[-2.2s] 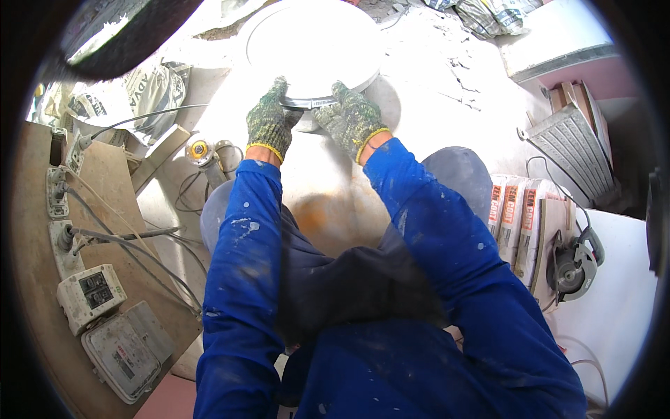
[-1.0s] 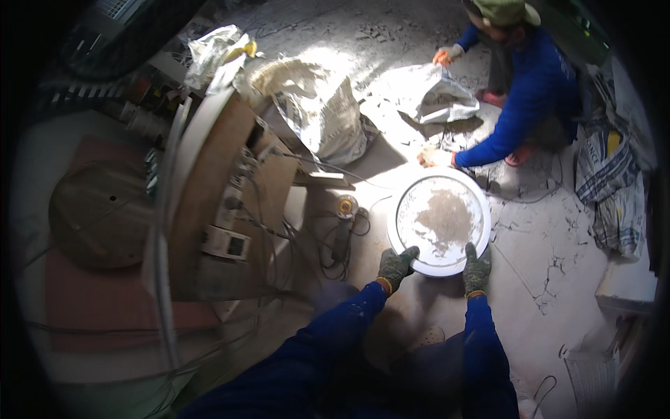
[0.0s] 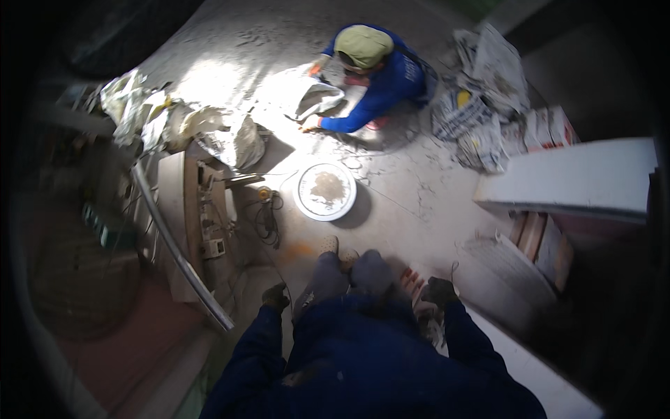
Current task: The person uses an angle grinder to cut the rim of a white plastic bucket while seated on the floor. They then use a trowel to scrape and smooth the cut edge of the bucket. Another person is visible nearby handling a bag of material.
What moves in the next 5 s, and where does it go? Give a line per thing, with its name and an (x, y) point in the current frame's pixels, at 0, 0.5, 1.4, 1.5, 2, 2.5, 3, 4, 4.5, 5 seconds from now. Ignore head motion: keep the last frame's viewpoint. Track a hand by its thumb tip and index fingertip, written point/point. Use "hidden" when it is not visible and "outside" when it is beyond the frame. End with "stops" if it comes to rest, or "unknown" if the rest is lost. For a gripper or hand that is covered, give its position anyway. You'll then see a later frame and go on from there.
left hand: (286, 297)/(282, 285) (297, 241)/(295, 239) (353, 278)/(351, 274) (353, 278)/(352, 275) (372, 193)/(365, 186) (452, 68)/(451, 72) (454, 2)/(454, 6) outside (350, 11)/(348, 15) (263, 20)/(268, 18)
right hand: (426, 292)/(423, 294) (428, 301)/(428, 299) (469, 166)/(470, 172) (465, 166)/(467, 171) (487, 160)/(486, 166) (509, 159)/(509, 162) (500, 135)/(501, 136) (430, 8)/(429, 8) outside outside

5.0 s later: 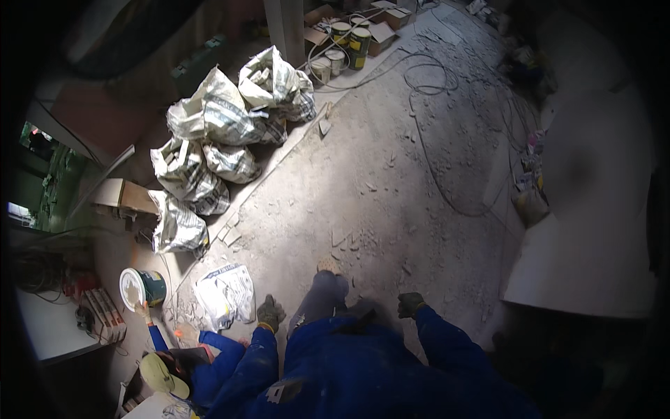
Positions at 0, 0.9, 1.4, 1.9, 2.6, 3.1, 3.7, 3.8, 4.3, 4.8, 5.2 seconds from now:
pointed metal trowel with wooden handle: (325, 125) (327, 132) (332, 137) (302, 172) (274, 362) outside outside outside outside outside (130, 405)
left hand: (269, 297)/(273, 303) (300, 217)/(305, 224) (385, 223)/(393, 231) (343, 238)/(334, 243) (303, 358)/(298, 359) outside outside outside outside outside (123, 418)/(125, 416)
right hand: (402, 308)/(404, 302) (328, 123)/(329, 124) (346, 128)/(344, 124) (287, 153)/(282, 152) (252, 352)/(246, 358) outside outside outside outside outside (133, 413)/(132, 405)

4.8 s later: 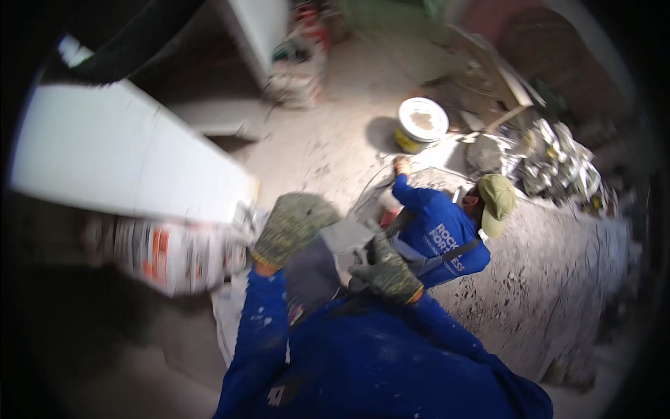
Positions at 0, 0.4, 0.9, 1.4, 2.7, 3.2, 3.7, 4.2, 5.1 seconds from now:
pointed metal trowel with wooden handle: (351, 244) (309, 141) (338, 56) (396, 42) (396, 103) (399, 103) (401, 106) stops
left hand: (314, 227)/(320, 211) (251, 130)/(257, 133) (272, 40)/(277, 46) (395, 10)/(396, 16) (426, 112)/(423, 113) (424, 109)/(424, 110) stops
right hand: (352, 262)/(364, 225) (310, 154)/(320, 149) (328, 61)/(332, 67) (389, 40)/(387, 44) (397, 103)/(396, 107) stops

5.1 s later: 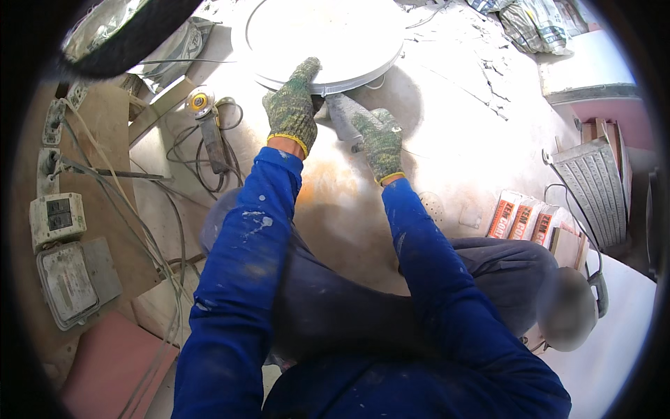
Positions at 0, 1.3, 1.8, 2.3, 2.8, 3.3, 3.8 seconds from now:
pointed metal trowel with wooden handle: (347, 119) (349, 144) (342, 131) (344, 157) (352, 160) (351, 189) (342, 163)
left hand: (309, 67)/(310, 67) (319, 86)/(310, 78) (312, 70)/(303, 72) (307, 90)/(302, 88) (311, 86)/(309, 84) (312, 87)/(313, 87) (309, 87)/(310, 91)
right hand: (352, 131)/(354, 117) (355, 132)/(343, 141) (345, 124)/(349, 133) (346, 142)/(340, 152) (349, 158)/(345, 153) (341, 170)/(345, 184) (343, 155)/(350, 159)

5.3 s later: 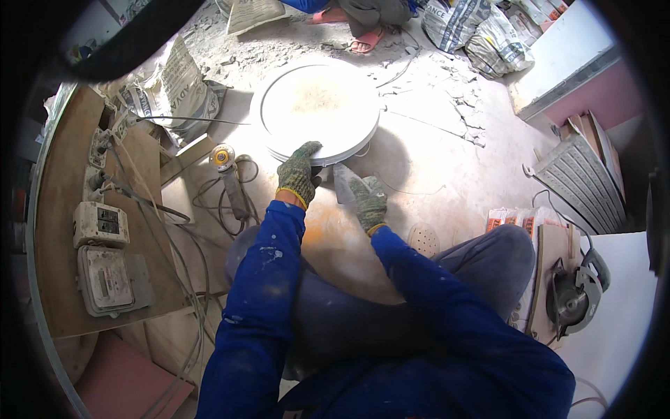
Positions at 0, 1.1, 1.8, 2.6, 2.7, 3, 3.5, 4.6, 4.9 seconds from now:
pointed metal trowel with wooden handle: (347, 191) (336, 200) (329, 191) (336, 209) (336, 209) (341, 210) (327, 202) (348, 231) (348, 231)
right hand: (352, 187)/(352, 180) (336, 187)/(342, 184) (333, 178)/(333, 185) (337, 176)/(333, 194) (337, 175)/(334, 194) (334, 181)/(329, 180) (332, 173)/(327, 191) (346, 163)/(333, 163) (347, 144)/(333, 148)

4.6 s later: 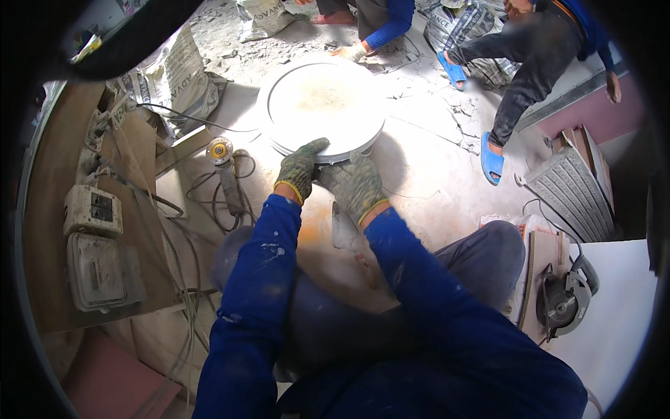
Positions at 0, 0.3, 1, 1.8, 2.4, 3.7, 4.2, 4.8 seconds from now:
pointed metal trowel with wooden handle: (344, 230) (344, 230) (344, 230) (332, 211) (338, 196) (319, 204) (302, 201) (307, 199)
left hand: (322, 140)/(325, 145) (326, 139)/(324, 148) (310, 175)/(316, 179) (328, 204)/(322, 197) (336, 189)/(332, 183) (326, 202)/(337, 196) (316, 197)/(317, 189) (314, 185)/(302, 184)
right hand: (347, 163)/(334, 162) (350, 144)/(336, 147) (361, 143)/(351, 154) (343, 182)/(350, 169) (340, 185)/(340, 189) (349, 130)/(356, 132) (343, 130)/(361, 137) (345, 130)/(363, 136)

